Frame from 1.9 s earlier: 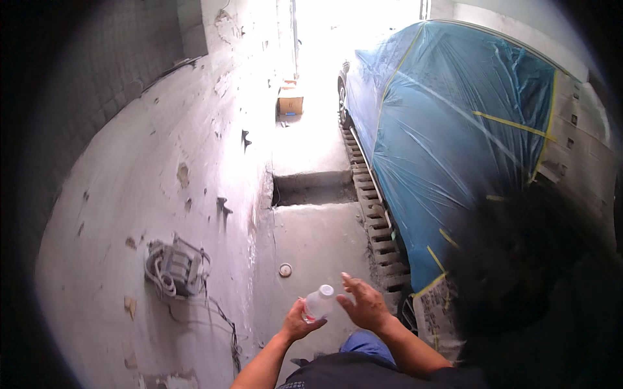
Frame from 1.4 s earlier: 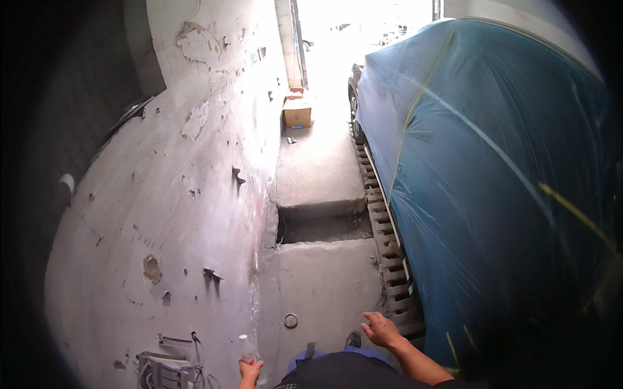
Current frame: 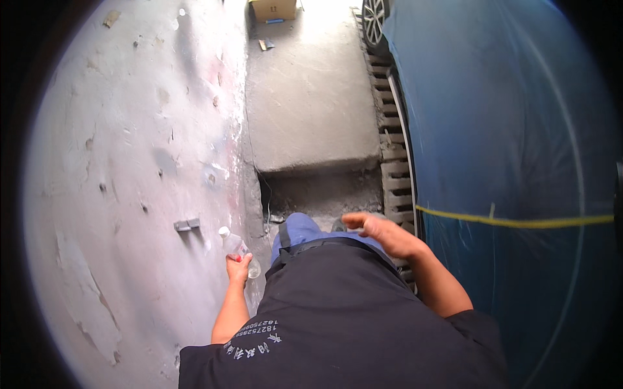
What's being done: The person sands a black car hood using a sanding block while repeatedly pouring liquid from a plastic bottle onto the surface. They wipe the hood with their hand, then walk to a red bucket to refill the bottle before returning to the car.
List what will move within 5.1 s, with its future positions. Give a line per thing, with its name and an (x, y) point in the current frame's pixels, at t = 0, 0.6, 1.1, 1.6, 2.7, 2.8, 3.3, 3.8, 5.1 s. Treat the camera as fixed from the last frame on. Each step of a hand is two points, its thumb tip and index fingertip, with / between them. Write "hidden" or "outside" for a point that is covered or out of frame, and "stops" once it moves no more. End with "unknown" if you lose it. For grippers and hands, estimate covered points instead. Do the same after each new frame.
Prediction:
clear plastic bottle: (237, 251) (213, 112) (224, 64) (246, 29) outside outside outside outside outside
white bottle cap: (224, 231) (207, 99) (220, 56) (242, 24) outside outside outside outside outside
left hand: (250, 257)/(237, 256) (225, 116)/(215, 117) (235, 67)/(225, 69) (255, 31)/(246, 34) outside outside outside outside outside
right hand: (366, 224)/(346, 219) (297, 42)/(290, 56) outside outside outside outside outside outside outside

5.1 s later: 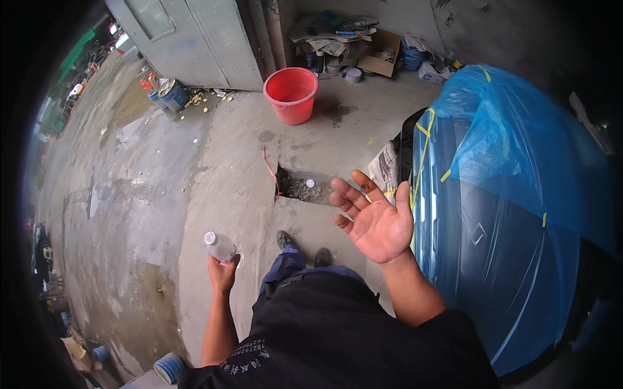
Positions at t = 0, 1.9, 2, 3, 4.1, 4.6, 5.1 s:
clear plastic bottle: (222, 249) (307, 82) (305, 84) (294, 113) (299, 123) (297, 125) (296, 130)
white bottle cap: (210, 237) (315, 49) (315, 49) hidden hidden hidden hidden
left hand: (237, 256)/(223, 247) (302, 85)/(305, 80) (300, 86)/(304, 82) (301, 115)/(293, 118) (303, 125)/(296, 124) (299, 126)/(291, 129) (300, 134)/(293, 136)
right hand: (405, 182)/(355, 171) (317, 54)/(308, 45) (316, 54)/(308, 45) (320, 134)/(324, 129) stops

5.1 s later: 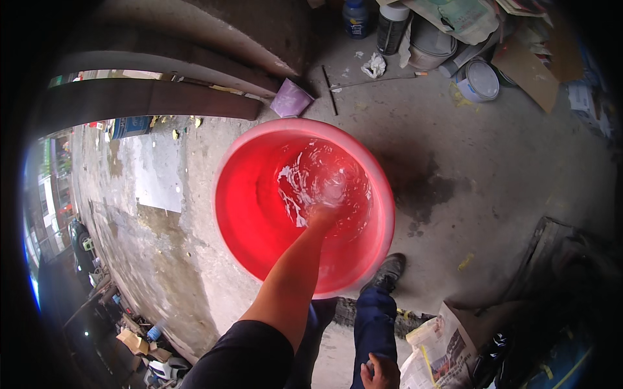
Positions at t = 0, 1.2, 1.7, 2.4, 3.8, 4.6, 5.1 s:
clear plastic bottle: (332, 193) (321, 188) (259, 277) (182, 273) outside outside outside
left hand: (338, 212)/(326, 205) (335, 204)/(314, 187) (276, 298)/(233, 241) (184, 296)/(170, 261) outside unknown
right hand: (361, 368)/(370, 357) (359, 365)/(369, 353) outside outside unknown

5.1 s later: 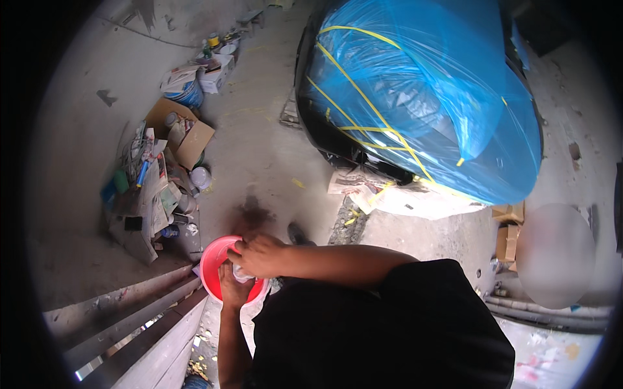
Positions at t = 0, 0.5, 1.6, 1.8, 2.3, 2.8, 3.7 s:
clear plastic bottle: (241, 272) (259, 283) (276, 166) (264, 136) (245, 83) (249, 43) (281, 31)
left hand: (252, 277)/(234, 257) (264, 288)/(254, 265) (233, 264)/(231, 264) (231, 265)/(231, 263) (191, 152)/(189, 162) (183, 123)/(184, 126) (208, 37)/(208, 40)
right hand: (243, 265)/(232, 250) (267, 284)/(260, 263) (279, 166)/(273, 147) (274, 145)/(271, 130) (250, 81)/(258, 71) (250, 43)/(257, 42) (281, 30)/(289, 33)

